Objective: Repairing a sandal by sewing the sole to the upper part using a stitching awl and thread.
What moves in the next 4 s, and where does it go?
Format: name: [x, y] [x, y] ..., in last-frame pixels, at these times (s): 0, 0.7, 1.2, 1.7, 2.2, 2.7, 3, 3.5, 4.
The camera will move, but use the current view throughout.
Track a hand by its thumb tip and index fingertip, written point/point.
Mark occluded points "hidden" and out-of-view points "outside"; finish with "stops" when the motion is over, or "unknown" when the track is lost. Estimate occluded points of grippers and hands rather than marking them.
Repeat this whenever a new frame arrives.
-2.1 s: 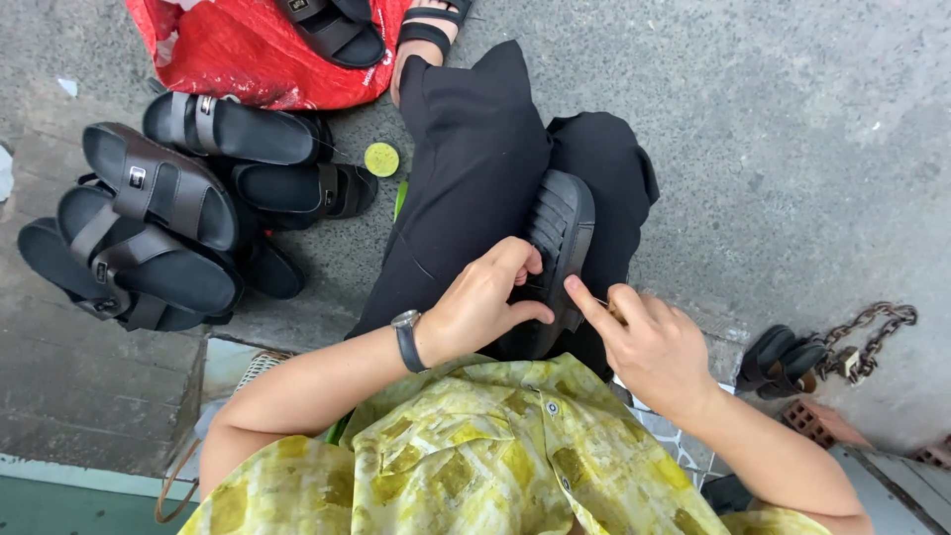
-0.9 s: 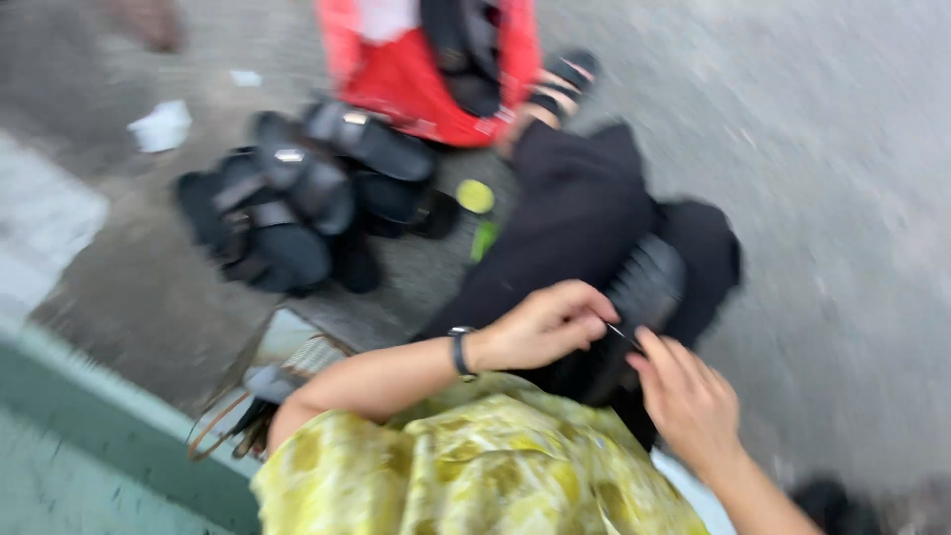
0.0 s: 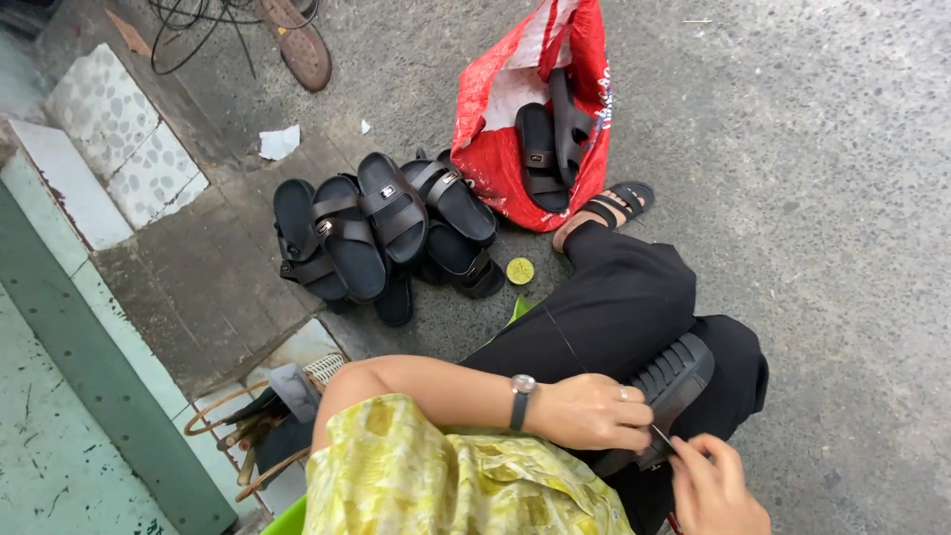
black sandal with ridged sole and brown straps: [658, 398] [636, 368] [646, 365] [643, 363] [647, 368] [656, 362] [649, 363] [669, 351] [670, 347]
stitching awl with wooden handle: [670, 446] [689, 419] [677, 432] [685, 412] [653, 399] [653, 396] [686, 419] [668, 410] [663, 403]
thin dark sewing thread: [566, 342] [655, 395] [642, 315] [615, 308] [589, 301] [556, 310] [537, 315] [583, 316] [584, 316]
left hand: [633, 440]/[634, 439] [614, 407]/[588, 380] [677, 201]/[666, 255] [627, 334]/[678, 291] [633, 401]/[679, 331] [625, 375]/[637, 377] [616, 385]/[627, 360] [657, 385]/[637, 392] [661, 382]/[633, 387]
right hand: [679, 473]/[676, 450] [674, 434]/[698, 379] [664, 412]/[654, 395] [675, 419]/[663, 380] [653, 413]/[650, 384] [654, 409]/[661, 386] [681, 418]/[662, 385] [682, 426]/[669, 407] [677, 416]/[675, 403]

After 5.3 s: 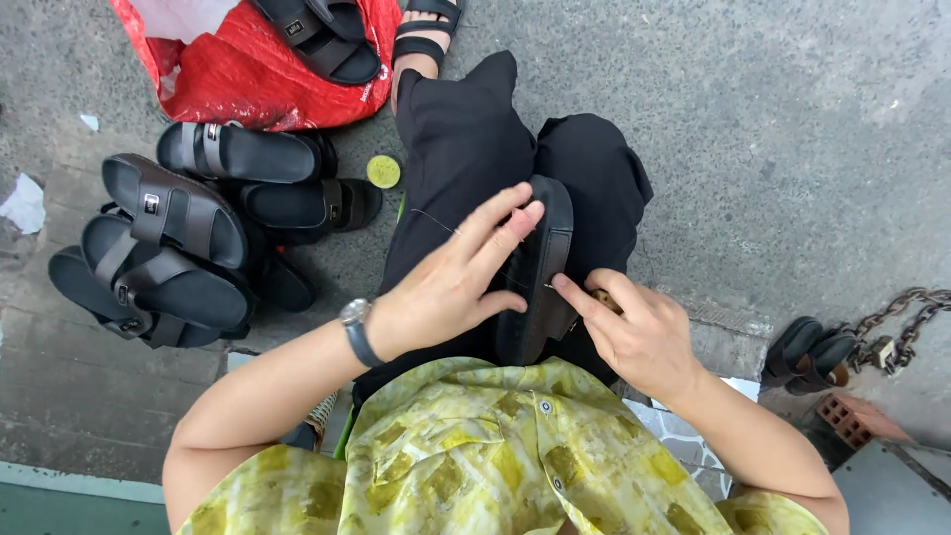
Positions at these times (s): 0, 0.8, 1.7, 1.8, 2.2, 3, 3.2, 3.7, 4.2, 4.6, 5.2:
stitching awl with wooden handle: [599, 297] [554, 295] [573, 304] [569, 320] [569, 301] [589, 320] [603, 339] [598, 290] [586, 296] [561, 292] [637, 307]
thin dark sewing thread: [432, 220] [419, 256] [437, 271] [438, 272] [437, 268] [555, 312] [523, 276] [431, 172] [431, 204] [424, 255] [423, 270]
left hand: [514, 299]/[534, 202] [530, 320]/[499, 294] [543, 315]/[528, 333] [543, 316]/[524, 337] [550, 310]/[526, 330] [522, 306]/[530, 314] [508, 194]/[535, 221] [505, 265]/[529, 178] [532, 318]/[537, 217] [533, 333]/[500, 313] [554, 302]/[569, 284]
right hand: [591, 301]/[559, 276] [562, 305]/[560, 287] [594, 317]/[576, 302] [597, 329]/[582, 314] [589, 313]/[577, 295] [583, 334]/[582, 285] [581, 327]/[567, 312] [592, 296]/[560, 272] [588, 301]/[552, 273] [566, 304]/[563, 279] [640, 320]/[595, 299]

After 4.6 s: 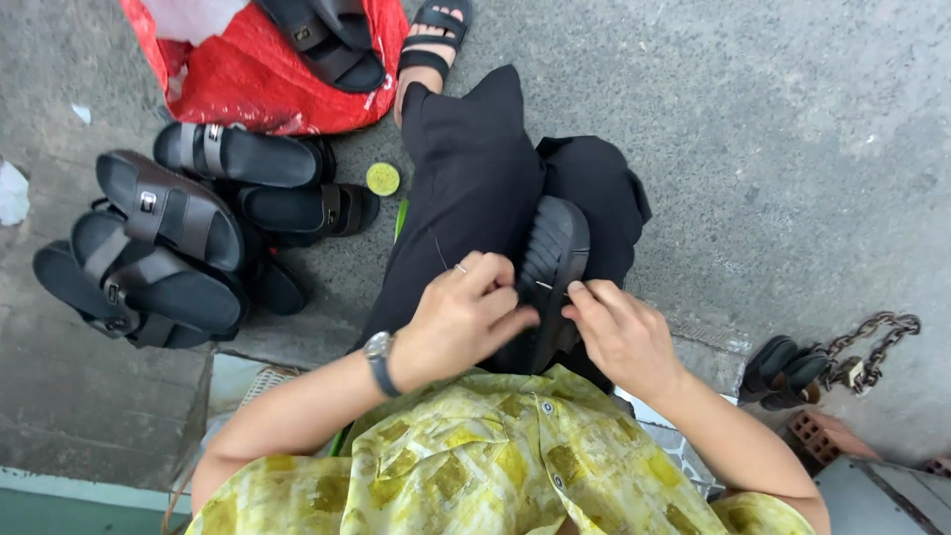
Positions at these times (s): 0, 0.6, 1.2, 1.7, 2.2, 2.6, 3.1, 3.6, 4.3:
stitching awl with wooden handle: [566, 293] [641, 309] [613, 316] [590, 322] [612, 290] [566, 276] [581, 291] [582, 293] [621, 325]
thin dark sewing thread: [440, 250] [440, 264] [497, 243] [550, 224] [468, 209] [468, 209] [532, 277] [453, 257] [617, 277]
left hand: [541, 330]/[510, 309] [565, 301]/[580, 284] [553, 318]/[534, 264] [540, 115]/[554, 194] [547, 295]/[554, 222] [557, 290]/[556, 223] [528, 295]/[525, 267] [564, 298]/[555, 309] [546, 214]/[565, 247]
right hand: [571, 305]/[570, 280] [642, 321]/[601, 300] [699, 323]/[728, 262] [589, 304]/[572, 295] [603, 297]/[570, 269] [575, 279]/[564, 262] [583, 298]/[574, 274] [597, 307]/[583, 296] [599, 307]/[585, 298]

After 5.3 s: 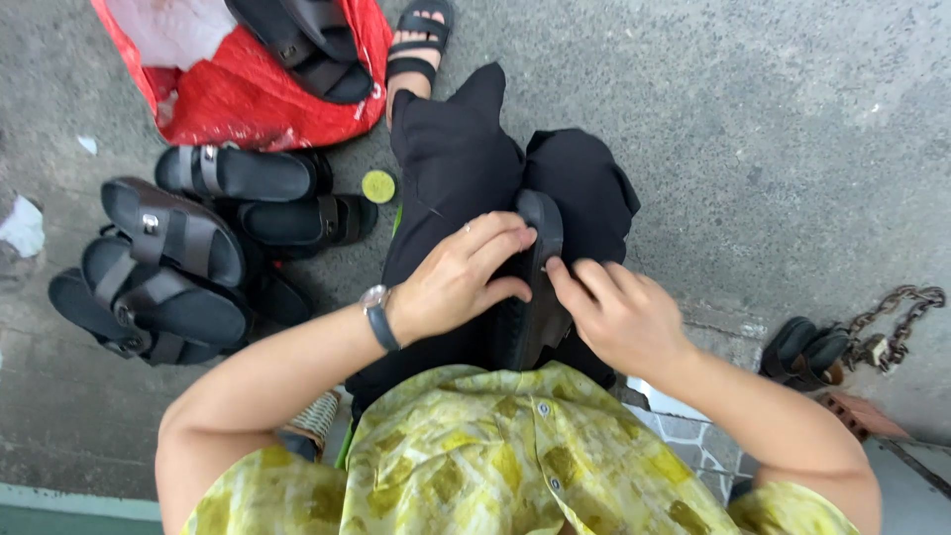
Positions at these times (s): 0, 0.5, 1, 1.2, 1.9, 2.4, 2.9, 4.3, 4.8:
black sandal with ridged sole and brown straps: [533, 279] [537, 272] [536, 259] [543, 272] [543, 288] [536, 287] [533, 291] hidden hidden
stitching awl with wooden handle: [571, 278] [565, 276] [644, 301] [574, 286] [618, 319] [600, 280] [581, 279] hidden [625, 301]
thin dark sewing thread: [429, 207] [410, 273] [422, 257] [442, 260] [599, 277] [504, 244] [454, 206] hidden hidden
left hand: [538, 292]/[528, 238] [516, 290]/[529, 286] [551, 290]/[568, 275] [551, 297]/[540, 309] [521, 228]/[554, 245] [480, 227]/[509, 171] [536, 295]/[529, 237] unknown
right hand: [575, 282]/[547, 255] [565, 285]/[566, 258] [640, 305]/[594, 284] [592, 300]/[573, 281] [583, 311]/[575, 302] [594, 290]/[561, 265] [590, 286]/[552, 262] [632, 313]/[611, 287] [634, 311]/[626, 307]

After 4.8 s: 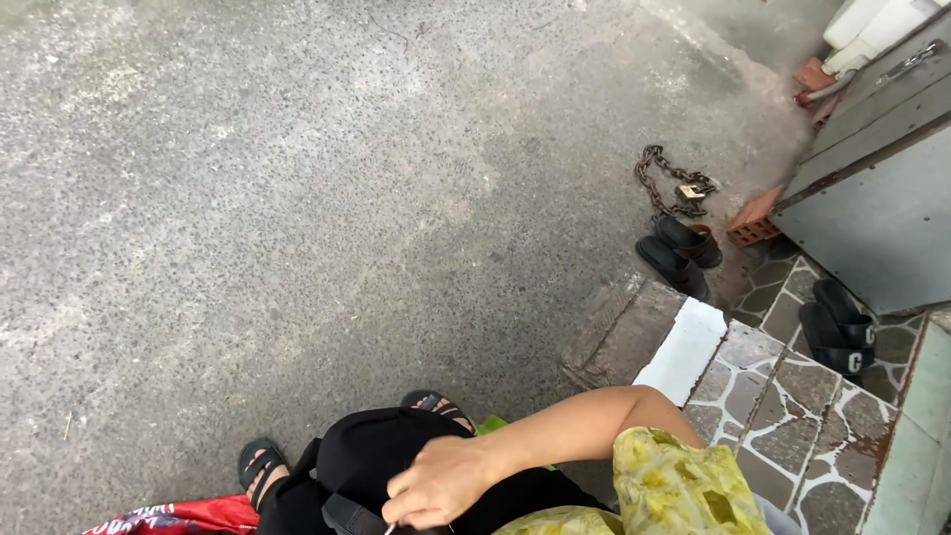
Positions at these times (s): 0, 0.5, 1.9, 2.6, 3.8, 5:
stitching awl with wooden handle: [394, 525] [376, 523] [373, 513] [390, 476] [372, 502] outside
thin dark sewing thread: hidden hidden hidden outside outside [283, 531]
right hand: [408, 517]/[402, 523] outside/[349, 499] [390, 500]/[365, 509] [399, 475]/[368, 491] [387, 490]/[376, 490] [380, 527]/[379, 528]

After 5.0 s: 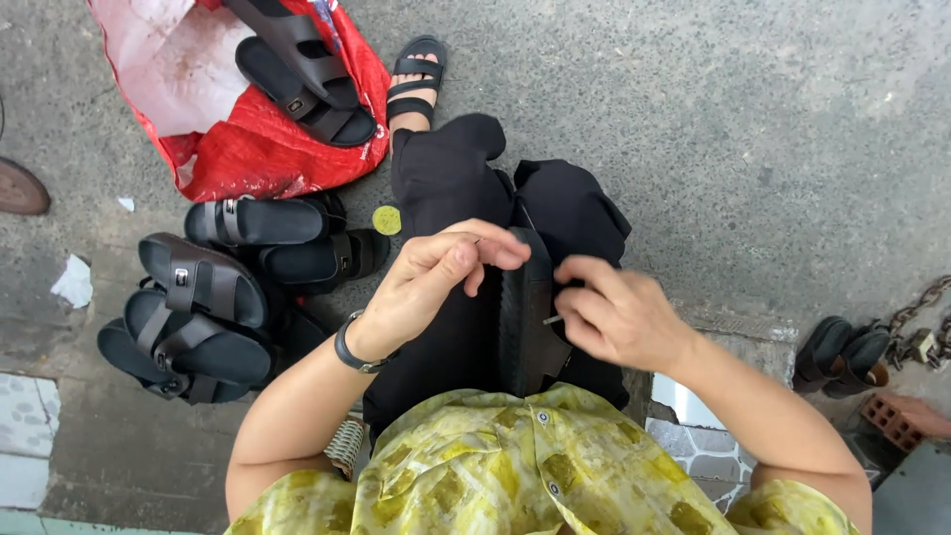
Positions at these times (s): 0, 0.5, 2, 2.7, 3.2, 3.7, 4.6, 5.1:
black sandal with ridged sole and brown straps: [528, 312] [528, 312] [522, 332] [519, 327] [523, 317] [530, 313] [526, 311] [522, 321]
stitching awl with wooden handle: [560, 317] [553, 247] [541, 285] [574, 290] [563, 297] [572, 310] [598, 290] [577, 295]
thin dark sewing thread: [523, 211] [534, 222] [420, 268] [485, 295] [427, 293] [550, 306] [544, 213] [544, 221]
left hand: [467, 243]/[513, 265] [448, 244]/[493, 272] [528, 320]/[515, 278] [516, 301]/[506, 286] [530, 310]/[522, 328] [531, 313]/[496, 314] [452, 231]/[450, 187] [528, 315]/[517, 262]
right hand: [565, 305]/[559, 302] [572, 260]/[554, 255] [561, 293]/[539, 278] [580, 296]/[542, 280] [582, 306]/[557, 297] [575, 310]/[562, 276] [590, 293]/[552, 275] [582, 299]/[542, 276]

